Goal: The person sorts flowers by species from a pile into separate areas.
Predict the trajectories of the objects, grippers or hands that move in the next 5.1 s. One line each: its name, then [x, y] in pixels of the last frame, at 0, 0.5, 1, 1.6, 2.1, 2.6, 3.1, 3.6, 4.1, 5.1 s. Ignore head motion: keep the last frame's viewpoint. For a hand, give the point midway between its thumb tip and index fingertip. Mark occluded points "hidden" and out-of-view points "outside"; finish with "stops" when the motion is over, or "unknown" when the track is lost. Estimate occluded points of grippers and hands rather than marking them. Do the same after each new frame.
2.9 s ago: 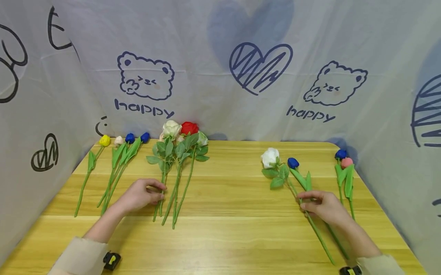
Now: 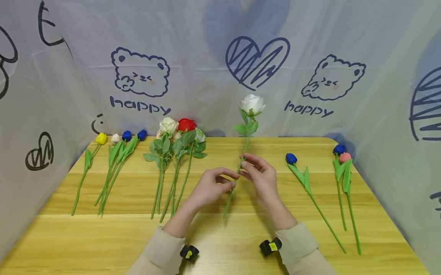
white rose: [245, 148] [228, 151] [205, 159] [199, 169] stops
blue tulip: [311, 196] [311, 196] [311, 196] [311, 196] [311, 197] [311, 194] [310, 186] [297, 163] [260, 153] [245, 154]
left hand: [235, 178] [222, 176] [199, 177] [191, 187] [191, 188] [192, 187] [192, 187] [198, 176] [229, 172] [232, 180]
right hand: [241, 157] [257, 159] [291, 174] [305, 191] [307, 201] [307, 199] [303, 191] [286, 173] [252, 161] [238, 161]

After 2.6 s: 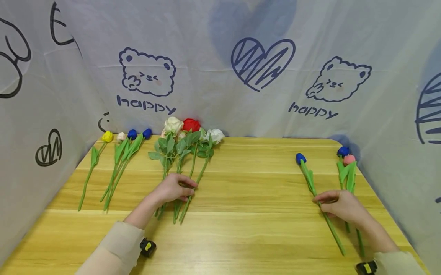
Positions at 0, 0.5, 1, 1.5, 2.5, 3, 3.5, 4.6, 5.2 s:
blue tulip: [315, 196] [314, 187] [302, 164] [264, 153] [249, 153] [243, 147] [203, 141] [106, 152] [102, 162]
left hand: [195, 186] [196, 186] [202, 175] [232, 171] [236, 180] [229, 177] [195, 172] [109, 175] [105, 184]
right hand: [310, 200] [306, 192] [290, 174] [256, 161] [242, 161] [244, 159] [273, 163] [344, 199] [343, 209]

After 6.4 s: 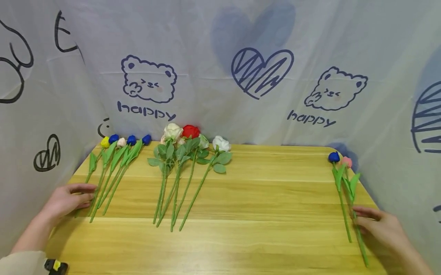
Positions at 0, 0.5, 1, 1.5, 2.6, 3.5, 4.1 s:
pink tulip: [352, 205] [340, 186] [295, 164] [259, 153] [247, 155] [237, 146] [195, 139]
left hand: [100, 188] [124, 166] [189, 162] [227, 175] [232, 184] [222, 178] [185, 172]
right hand: [345, 208] [326, 191] [283, 174] [248, 165] [237, 164] [251, 164] [293, 175]

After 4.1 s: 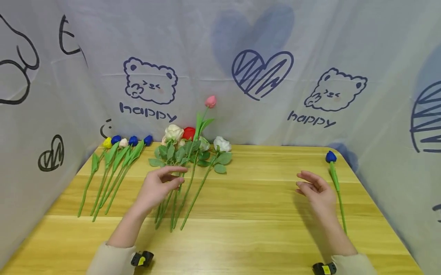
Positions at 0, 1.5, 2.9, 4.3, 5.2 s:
pink tulip: [196, 140] [116, 163] stops
blue tulip: [338, 191] [338, 191] [339, 196] [277, 155] [252, 153]
left hand: [186, 173] [109, 188] [108, 189] [209, 163] [234, 179]
right hand: [293, 175] [331, 200] [333, 198] [267, 168] [242, 163]

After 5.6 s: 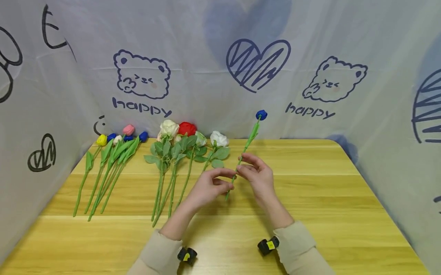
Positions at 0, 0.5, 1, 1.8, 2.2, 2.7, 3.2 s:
blue tulip: [245, 150] [244, 149] [209, 142] [109, 145] [102, 158] [103, 162] [103, 165]
left hand: [232, 177] [230, 178] [197, 173] [109, 174] [92, 183] [96, 190] [97, 188]
right hand: [237, 160] [236, 157] [214, 163] [192, 182] stops

